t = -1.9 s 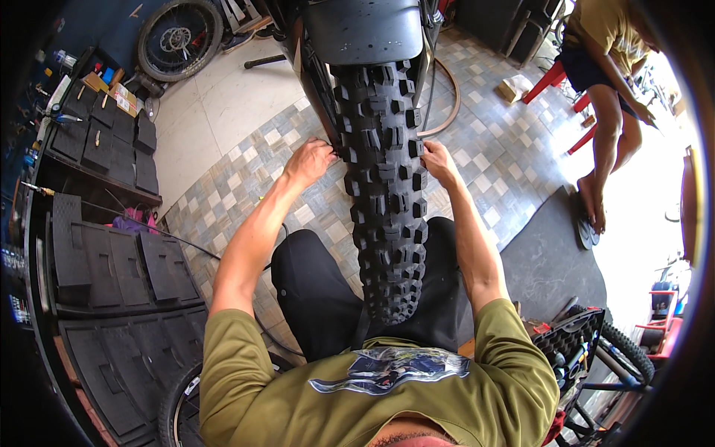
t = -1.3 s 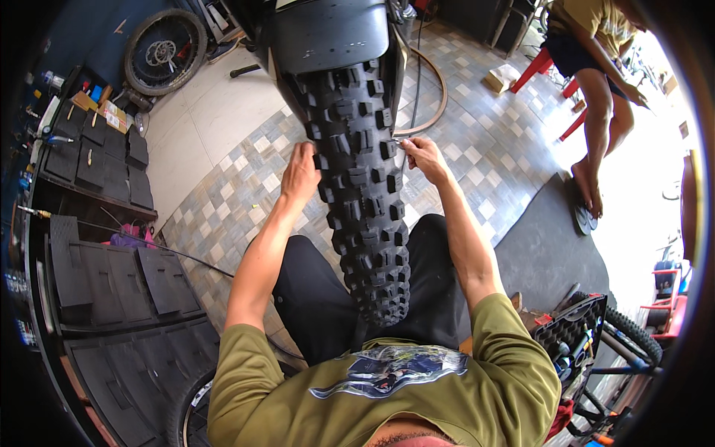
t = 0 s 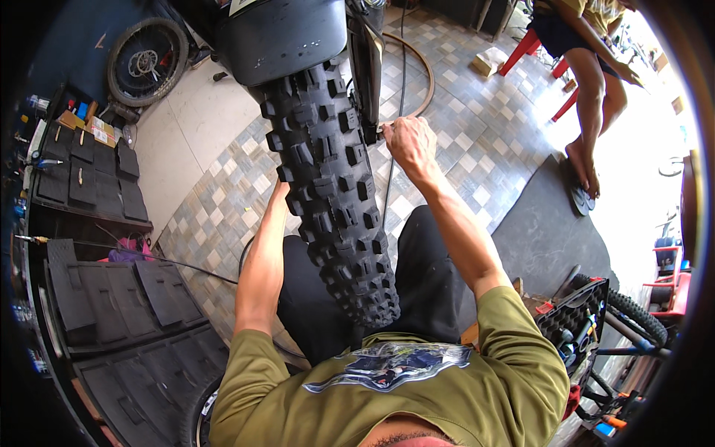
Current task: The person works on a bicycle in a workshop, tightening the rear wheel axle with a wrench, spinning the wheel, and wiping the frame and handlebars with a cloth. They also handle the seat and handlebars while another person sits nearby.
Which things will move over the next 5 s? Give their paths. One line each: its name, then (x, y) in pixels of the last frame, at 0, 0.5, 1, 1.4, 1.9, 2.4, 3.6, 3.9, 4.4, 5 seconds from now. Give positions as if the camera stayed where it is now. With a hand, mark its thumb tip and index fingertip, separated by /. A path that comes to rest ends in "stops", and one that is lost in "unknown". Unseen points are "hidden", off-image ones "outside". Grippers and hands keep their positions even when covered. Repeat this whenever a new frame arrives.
silver and black mountain bike: (313, 117) (296, 113) (293, 113) (296, 114) (338, 99) (344, 107) (318, 19) outside outside outside
left hand: (302, 186)/(300, 180) (290, 147)/(288, 141) (292, 148)/(289, 143) (286, 139)/(283, 135) (296, 93)/(290, 91) (293, 90)/(295, 98) (285, 125)/(267, 78) outside outside outside
right hand: (382, 127)/(400, 134) (503, 109)/(478, 99) (477, 87)/(462, 77) (473, 78)/(461, 65) (416, 81)/(406, 73) (425, 136)/(407, 131) (379, 168)/(386, 156) (316, 151)/(365, 121) (295, 224)/(366, 152) (412, 373)/(444, 348)

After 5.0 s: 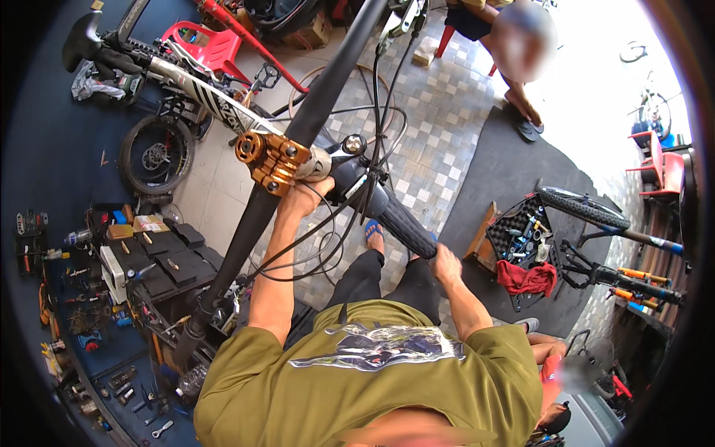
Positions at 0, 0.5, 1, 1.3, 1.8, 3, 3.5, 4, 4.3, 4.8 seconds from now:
silver and black mountain bike: (257, 134) (259, 135) (250, 129) (252, 125) (249, 124) (257, 113) (253, 107) (253, 107) (253, 107) (267, 104)
left hand: (328, 179)/(320, 171) (326, 178)/(320, 173) (324, 176)/(315, 168) (325, 179)/(317, 172) (324, 174)/(314, 179) (339, 174)/(334, 158) (318, 249)/(320, 252) (256, 191)/(255, 191) (264, 178)/(271, 158) (337, 183)/(357, 166)
right hand: (430, 268)/(441, 253) (511, 117)/(522, 83) (437, 4)/outside (434, 2)/outside outside (456, 206)/(461, 178) (412, 277)/(420, 278) (452, 225)/(458, 218) (198, 228)/(198, 206) (227, 282)/(230, 277)

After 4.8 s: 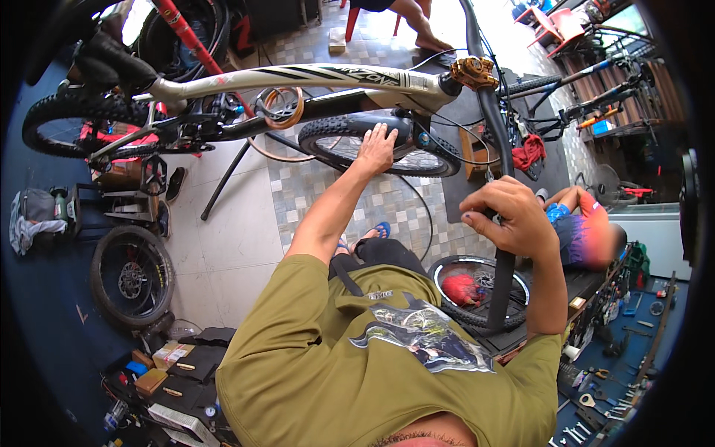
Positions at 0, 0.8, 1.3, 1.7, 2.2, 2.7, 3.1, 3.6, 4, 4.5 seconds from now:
silver and black mountain bike: (307, 95) (316, 99) (313, 106) (307, 104) (287, 87) (262, 132) stops
left hand: (387, 150)/(395, 127) (404, 137)/(414, 124) (409, 140)/(425, 134) (386, 149)/(406, 149) (281, 206)/(277, 210) (232, 251)/(230, 252) (190, 172)/(240, 197) (199, 323)/(249, 326) (226, 364)/(245, 356) (241, 376)/(251, 374)
right hand: (468, 219)/(470, 208) (472, 208)/(475, 198) (466, 200)/(469, 193) (471, 196)/(471, 189) (472, 181)/(469, 174) (365, 223)/(362, 198) (196, 200)/(209, 173) (294, 392)/(310, 403) outside outside

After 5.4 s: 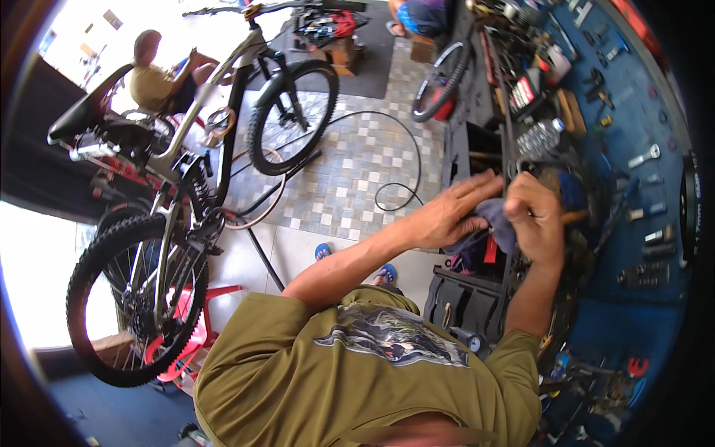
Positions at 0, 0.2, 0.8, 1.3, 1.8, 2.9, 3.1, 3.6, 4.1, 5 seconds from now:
silver and black mountain bike: (207, 134) (207, 134) (207, 134) (228, 104) (233, 99) (230, 99) stops
dark grey-purple cloth: (496, 221) (383, 168) (275, 129) (277, 117) (278, 115) (287, 114) (288, 93) (285, 91) (286, 83) (285, 84)
left hand: (479, 232)/(482, 181) (379, 162)/(380, 176) (246, 124)/(241, 118) (213, 105)/(203, 103) (213, 108)/(202, 104) (219, 100)/(203, 107) stops
right hand: (517, 199)/(524, 209) (402, 157)/(399, 144) (295, 108)/(286, 112) (274, 100)/(276, 95) (275, 89)/(280, 84) (289, 92)/(291, 88) (286, 107)/(291, 106) (282, 98)/(287, 101) (274, 92)/(284, 80) (274, 91)/(291, 79)

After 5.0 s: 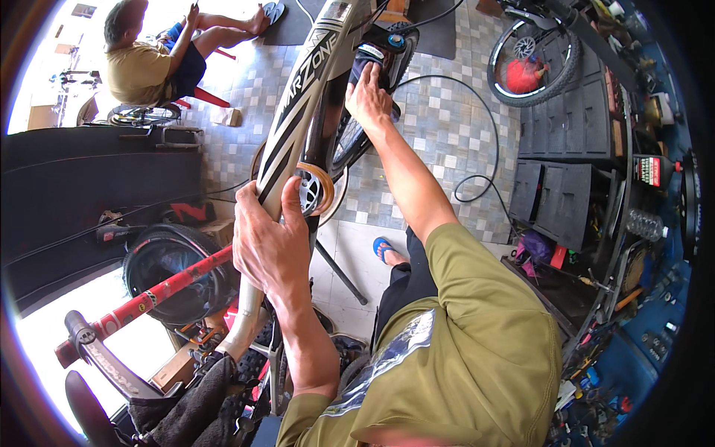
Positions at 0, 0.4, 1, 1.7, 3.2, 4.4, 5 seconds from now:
dark grey-purple cloth: (364, 73) (359, 72) (376, 118) (378, 66) (443, 161) (413, 69) (384, 49)
left hand: (292, 180)/(254, 190) (288, 182)/(253, 194) (288, 178)/(251, 190) (288, 180)/(255, 189) (431, 159)/(419, 150) (418, 85)/(404, 78) (382, 68)/(366, 64)
right hand: (348, 86)/(372, 64) (334, 97)/(344, 72) (386, 110)/(384, 108) (375, 51)/(384, 31) (462, 157)/(450, 137) (442, 76)/(421, 67) (398, 46)/(384, 34)

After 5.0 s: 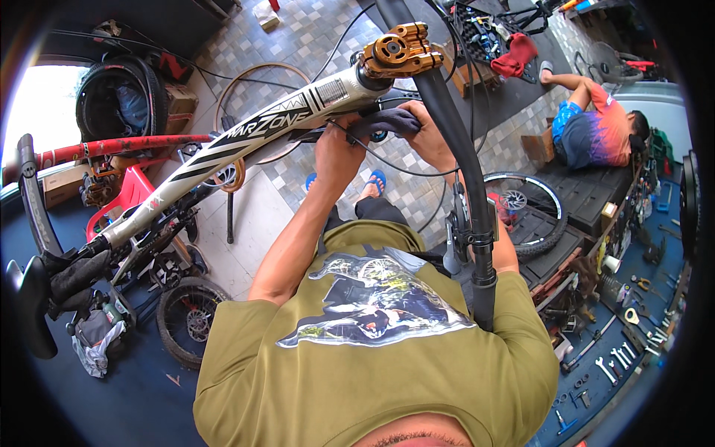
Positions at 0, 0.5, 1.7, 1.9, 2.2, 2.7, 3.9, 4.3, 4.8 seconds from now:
dark grey-purple cloth: (382, 123) (381, 138) (381, 121) (384, 125) (389, 127) (386, 126) (384, 129) (386, 127) (389, 131)
left hand: (363, 135)/(357, 119) (354, 144)/(356, 133) (364, 132)/(365, 141) (360, 140)/(359, 146) (366, 130)/(366, 139) (362, 139)/(352, 149) (360, 135)/(349, 148) (363, 134)/(353, 147) (376, 144)/(369, 145)
right hand: (395, 129)/(397, 112) (403, 141)/(392, 126) (395, 122)/(396, 108) (390, 125)/(392, 113) (395, 127)/(400, 122) (393, 128)/(402, 126) (397, 126)/(402, 123) (395, 126)/(400, 123) (404, 131)/(408, 128)

